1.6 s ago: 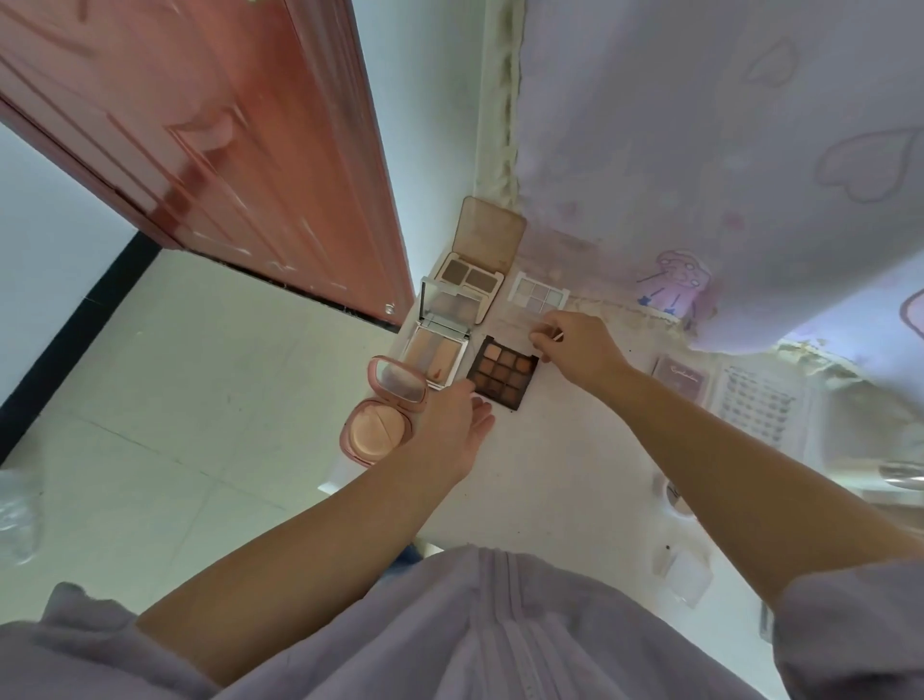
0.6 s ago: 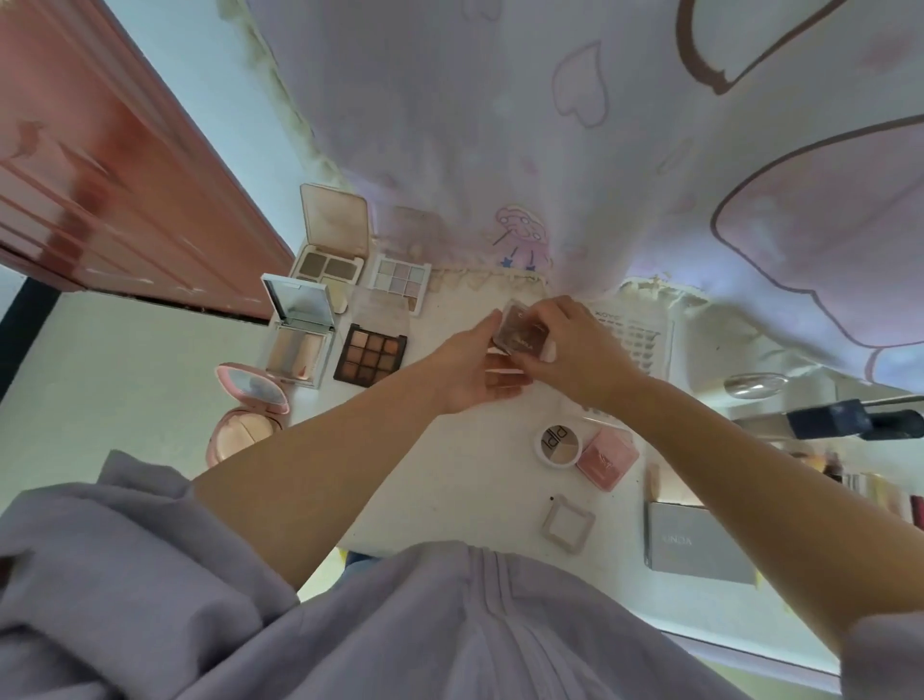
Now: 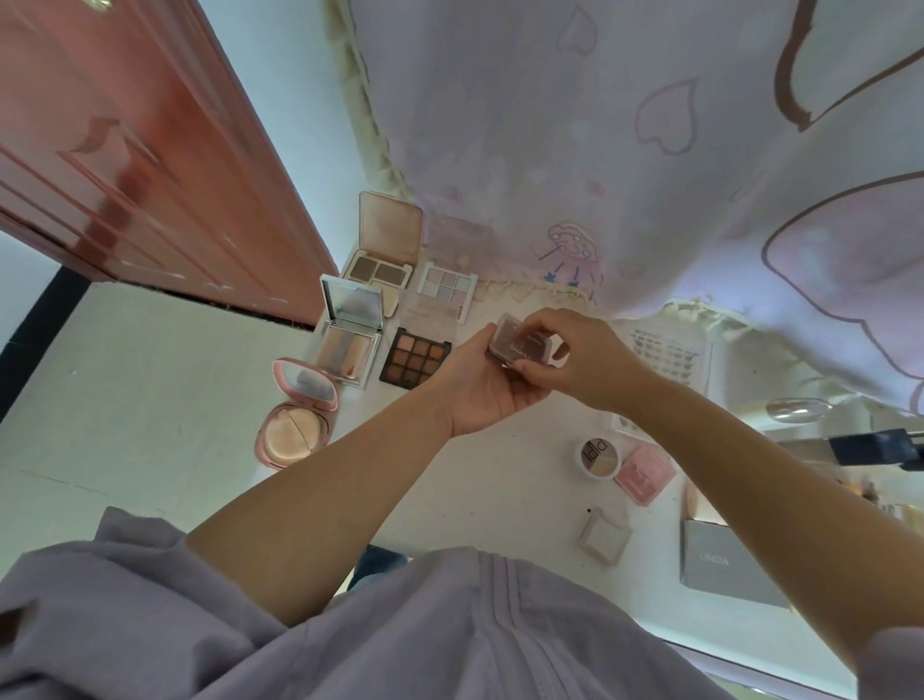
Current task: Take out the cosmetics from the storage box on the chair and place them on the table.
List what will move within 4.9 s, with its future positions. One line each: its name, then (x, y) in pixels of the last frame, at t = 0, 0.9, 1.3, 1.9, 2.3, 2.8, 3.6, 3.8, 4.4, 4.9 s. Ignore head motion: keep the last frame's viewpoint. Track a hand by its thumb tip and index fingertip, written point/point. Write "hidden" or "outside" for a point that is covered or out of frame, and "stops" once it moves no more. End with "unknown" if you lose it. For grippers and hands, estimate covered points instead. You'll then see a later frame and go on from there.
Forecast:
small four-pan red eyeshadow palette: (518, 342) (509, 309) (500, 298) stops
round three-shade concealer pot: (598, 460) (598, 460) (598, 460) (586, 457) (551, 424) (541, 386) (556, 317) (558, 315) (549, 313) (549, 313)
round clear lid with black lettering: (599, 456) (599, 456) (599, 456) (591, 453) (562, 423) (594, 360) (587, 324) stops
clear square case with white powder: (603, 537) (603, 537) (603, 537) (603, 537) (603, 537) (603, 537) (603, 537) (603, 537) (594, 529) (507, 449)
left hand: (499, 325)/(546, 342) (484, 317)/(509, 325) (498, 320)/(505, 316) (562, 457)/(590, 458) (584, 449)/(576, 410) (567, 400)/(551, 394) (560, 334)/(553, 293) (564, 331)/(559, 281) (575, 507)/(571, 517) (496, 434)/(517, 445)
right hand: (515, 367)/(515, 336) (544, 279)/(541, 286) (528, 271)/(531, 289) (580, 457)/(593, 428) (562, 402)/(558, 420) (585, 370)/(581, 339) (587, 334)/(603, 305) (591, 333)/(607, 303) (581, 538)/(600, 500) (541, 425)/(530, 425)

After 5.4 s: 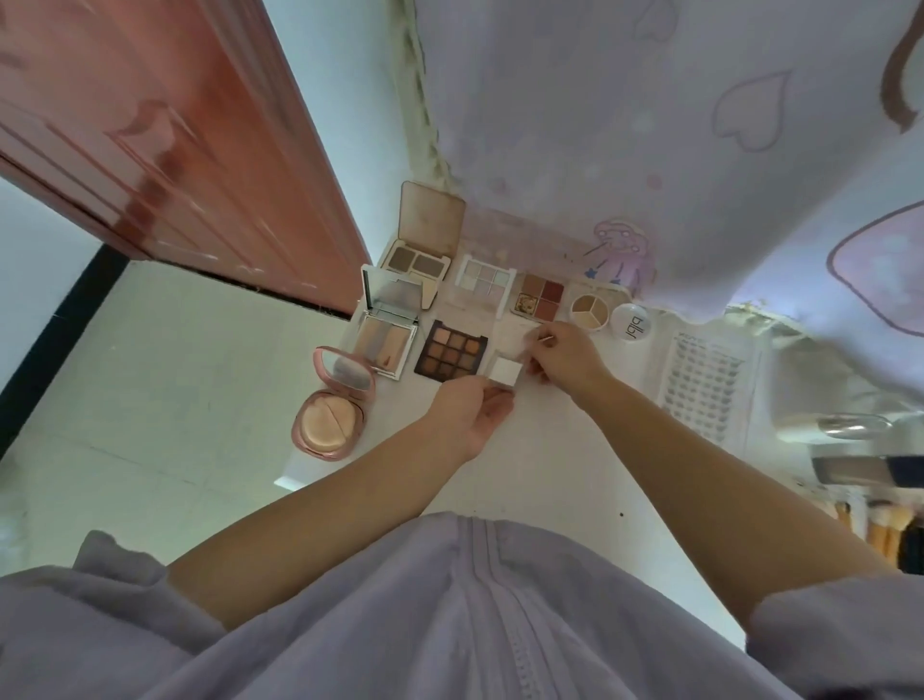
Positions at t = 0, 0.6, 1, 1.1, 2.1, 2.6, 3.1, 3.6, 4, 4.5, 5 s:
pink square blush compact: (678, 482) (678, 482) (676, 473) (663, 481) (561, 398) (545, 381) stops
clear false eyelash box: (703, 385) (703, 385) (703, 385) (703, 385) (703, 385) (703, 385) (711, 392) (709, 423) (595, 511) (499, 508) (466, 482)
left hand: (496, 393)/(508, 384) (585, 445)/(601, 444) (650, 475)/(664, 475) (645, 470)/(647, 471) (543, 375)/(583, 405) (519, 404)/(528, 398) (706, 403)/(682, 369) (745, 437)/(681, 374) (562, 503)/(586, 463) (358, 477)/(369, 440) (346, 442)/(360, 405)
right hand: (540, 349)/(526, 344) (701, 466)/(692, 458) (654, 492)/(678, 478) (655, 484)/(681, 471) (595, 357)/(591, 362) (570, 345)/(572, 339) (737, 386)/(747, 379) (741, 414)/(697, 392) (617, 517)/(551, 459) (545, 519)/(536, 488) (512, 490)/(509, 471)

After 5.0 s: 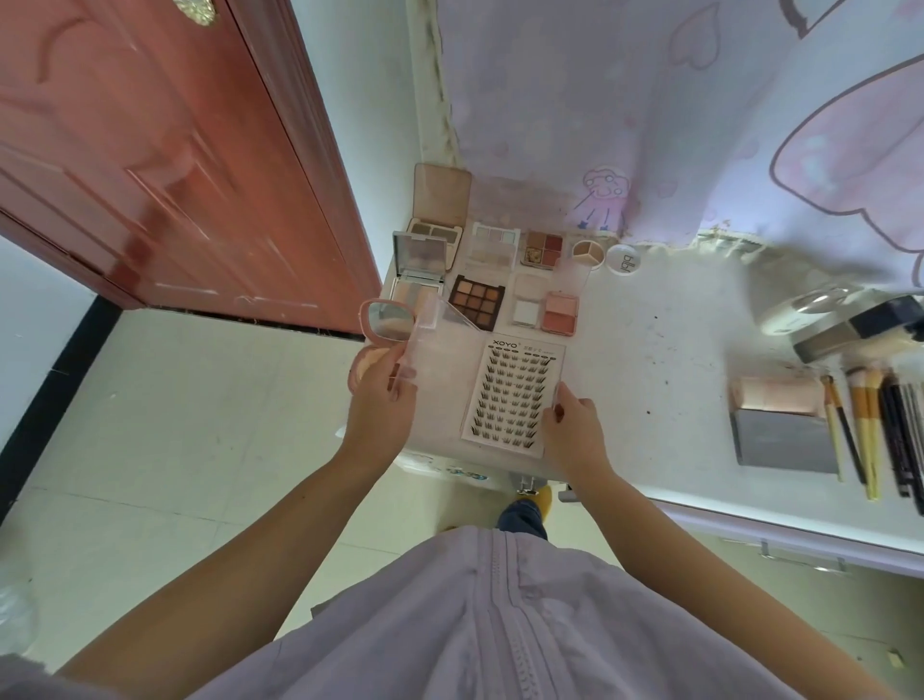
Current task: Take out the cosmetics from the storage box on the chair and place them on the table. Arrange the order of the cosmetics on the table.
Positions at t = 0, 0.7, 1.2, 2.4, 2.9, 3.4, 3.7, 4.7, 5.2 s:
clear false eyelash box: (514, 395) (486, 385) (489, 387) (553, 402) (552, 402) (549, 392) stops
round pink cushion compact: (372, 367) (372, 367) (372, 367) (391, 369) (389, 366) (393, 350) (386, 371) stops
silver rectangular powder compact: (784, 442) (784, 442) (784, 442) (784, 442) (784, 442) (784, 442) (784, 442) (722, 400) (694, 390)
left hand: (408, 367)/(414, 339) (389, 375)/(379, 326) (378, 362)/(382, 341) (407, 382)/(350, 353) (414, 376)/(374, 343) (425, 352)/(389, 307) (669, 398)/(670, 360) (729, 367)/(750, 413) (715, 398)/(700, 364)
right hand: (552, 404)/(545, 394) (517, 394)/(539, 368) (529, 400)/(536, 373) (597, 416)/(597, 386) (595, 414)/(596, 383) (637, 403)/(641, 379) (796, 420)/(787, 395) (753, 416)/(742, 354) (698, 376)/(690, 371)

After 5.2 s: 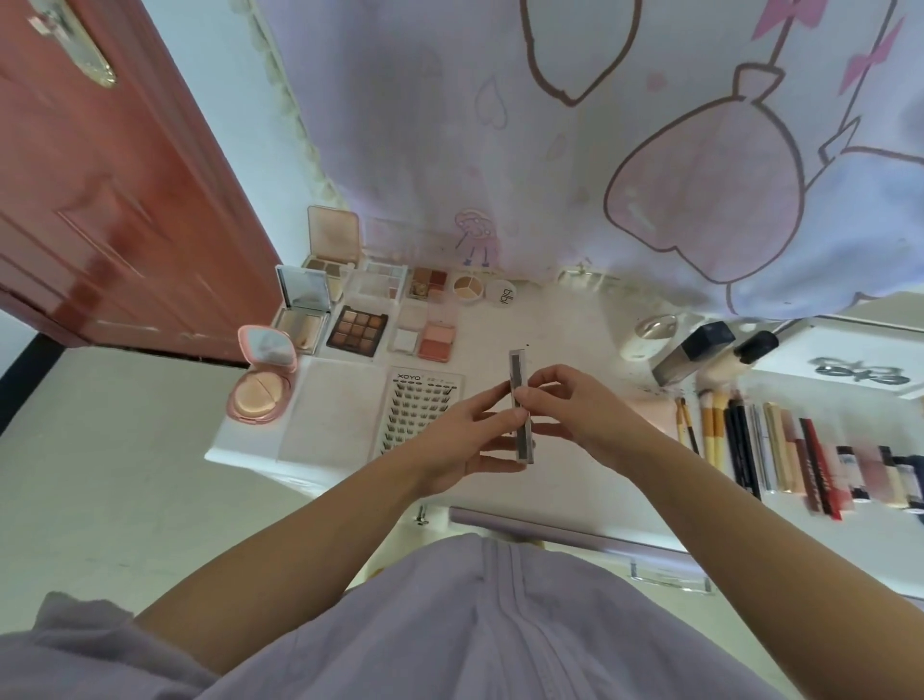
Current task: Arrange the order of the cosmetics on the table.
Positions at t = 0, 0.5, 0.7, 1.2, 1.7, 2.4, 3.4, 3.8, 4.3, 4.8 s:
silver rectangular powder compact: (520, 406) (527, 363) (520, 354) (494, 342) stops
peach cosmetic tube: (653, 414) (653, 414) (653, 414) (653, 414) (598, 404) (551, 398) (572, 344) (560, 331) (575, 329) (575, 329)
small peach tube cap: hidden hidden hidden hidden hidden (578, 384) (592, 287) (551, 305) stops
white rounded bottle: (642, 342) (642, 342) (642, 342) (642, 342) (642, 342) (642, 342) (642, 342) (642, 342) (642, 342) (604, 343)
shiny silver-white bottle cap: (657, 328) (657, 328) (657, 328) (657, 328) (657, 328) (657, 328) (657, 328) (649, 324) (639, 319) (628, 313)
left hand: (526, 410)/(529, 382) (519, 377)/(531, 356) (517, 375)/(525, 361) (478, 347)/(478, 338) (552, 398)/(560, 399) (564, 393)/(548, 399) (557, 345)/(557, 339) (544, 361)/(533, 354) (603, 356)/(593, 329) (630, 348)/(607, 339)
right hand: (513, 391)/(519, 388) (548, 314)/(542, 324) (520, 302)/(526, 313) (484, 298)/(486, 307) (600, 406)/(581, 388) (565, 361)/(573, 388) (595, 280)/(587, 279) (555, 298)/(539, 297) (640, 309)/(625, 298) (614, 308)/(607, 311)

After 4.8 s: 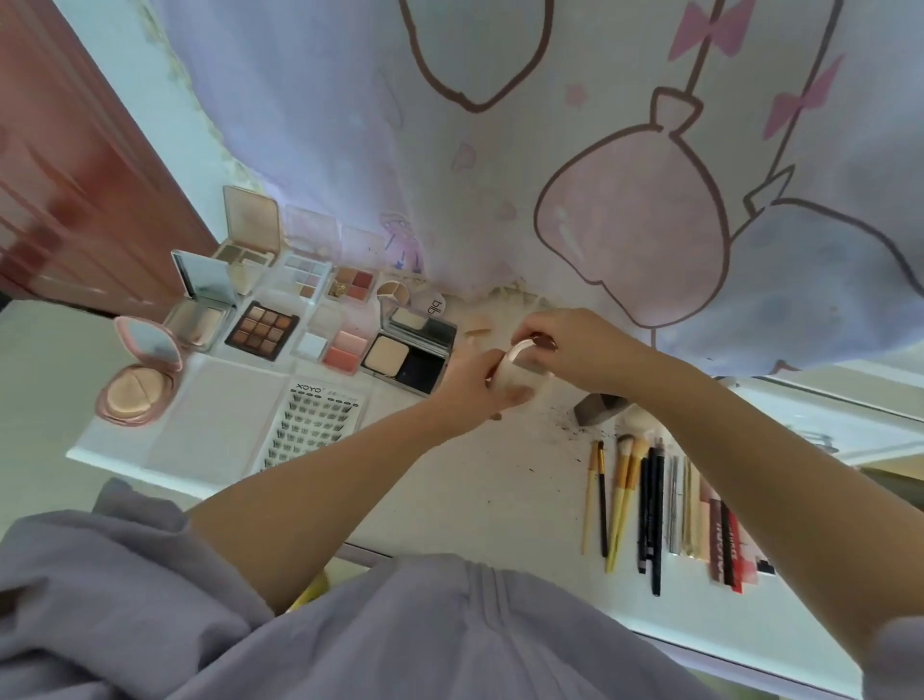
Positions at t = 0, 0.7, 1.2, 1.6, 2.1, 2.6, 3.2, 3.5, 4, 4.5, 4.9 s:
white rounded bottle: (514, 378) (455, 389) (467, 406) (452, 397) (528, 303) (524, 319) stops
shiny silver-white bottle cap: (531, 354) (487, 383) (510, 395) (538, 350) (537, 369) (522, 362) (527, 355) stops
square glass foundation pump bottle: (593, 410) (593, 410) (593, 410) (593, 410) (593, 410) (593, 410) (583, 412) (528, 428) (465, 404) (509, 375) (506, 358)
dark square bottle cap: (627, 388) (627, 388) (627, 388) (627, 388) (627, 388) (627, 388) (606, 386) (575, 427) (638, 420) (558, 398) (540, 376)
left hand: (535, 390)/(516, 375) (471, 398)/(471, 381) (486, 400)/(489, 399) (463, 370)/(470, 386) (530, 313)/(522, 292) (524, 322)/(514, 294) (599, 414)/(594, 404) (555, 450)/(550, 429) (484, 428)/(466, 412) (524, 386)/(507, 364) (526, 373)/(503, 334)
right hand: (517, 346)/(514, 347) (475, 361)/(470, 378) (493, 374)/(496, 390) (544, 350)/(537, 332) (542, 369)/(545, 364) (533, 356)/(540, 355) (595, 386)/(612, 377) (542, 404)/(561, 414) (619, 403)/(607, 425) (552, 406)/(567, 387) (535, 389)/(555, 364)

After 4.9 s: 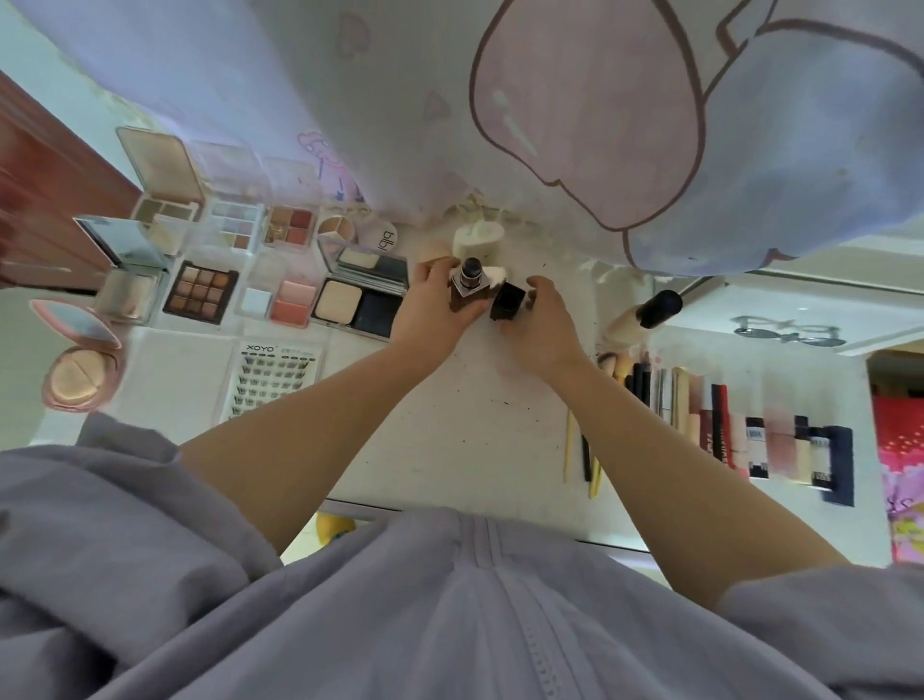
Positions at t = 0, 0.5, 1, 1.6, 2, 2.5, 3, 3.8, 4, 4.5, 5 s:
beige foundation bottle: (624, 331) (631, 336) (563, 347) (505, 368) (509, 385) (512, 349) (548, 324) (556, 303) stops
black round cap with applicator wand: (658, 309) (659, 305) (604, 339) (558, 365) (576, 383) (661, 370) (618, 337) (598, 316) stops
thin yellow makeup brush: (567, 440) (567, 440) (567, 440) (567, 440) (567, 440) (567, 440) (567, 440) (567, 440) (567, 440) (555, 420) (354, 413)
thin black brush with gold ferrule: (586, 450) (586, 450) (586, 450) (586, 450) (586, 450) (586, 450) (586, 450) (586, 450) (586, 450) (578, 434) (404, 427)
left hand: (487, 301)/(459, 260) (624, 349)/(629, 305) (585, 369)/(569, 344) (529, 393)/(521, 379) (532, 407)/(526, 397) (535, 350)/(538, 344) (569, 332)/(552, 305) (558, 326)/(543, 292) (553, 378)/(542, 381) (536, 415)/(533, 419) (353, 412)/(346, 412)
right hand: (503, 317)/(525, 286) (649, 310)/(664, 294) (588, 293)/(622, 345) (566, 350)/(564, 366) (572, 388)/(566, 381) (663, 390)/(640, 361) (612, 348)/(611, 320) (613, 333)/(620, 311) (609, 378)/(603, 378) (580, 415)/(593, 433) (411, 408)/(422, 422)

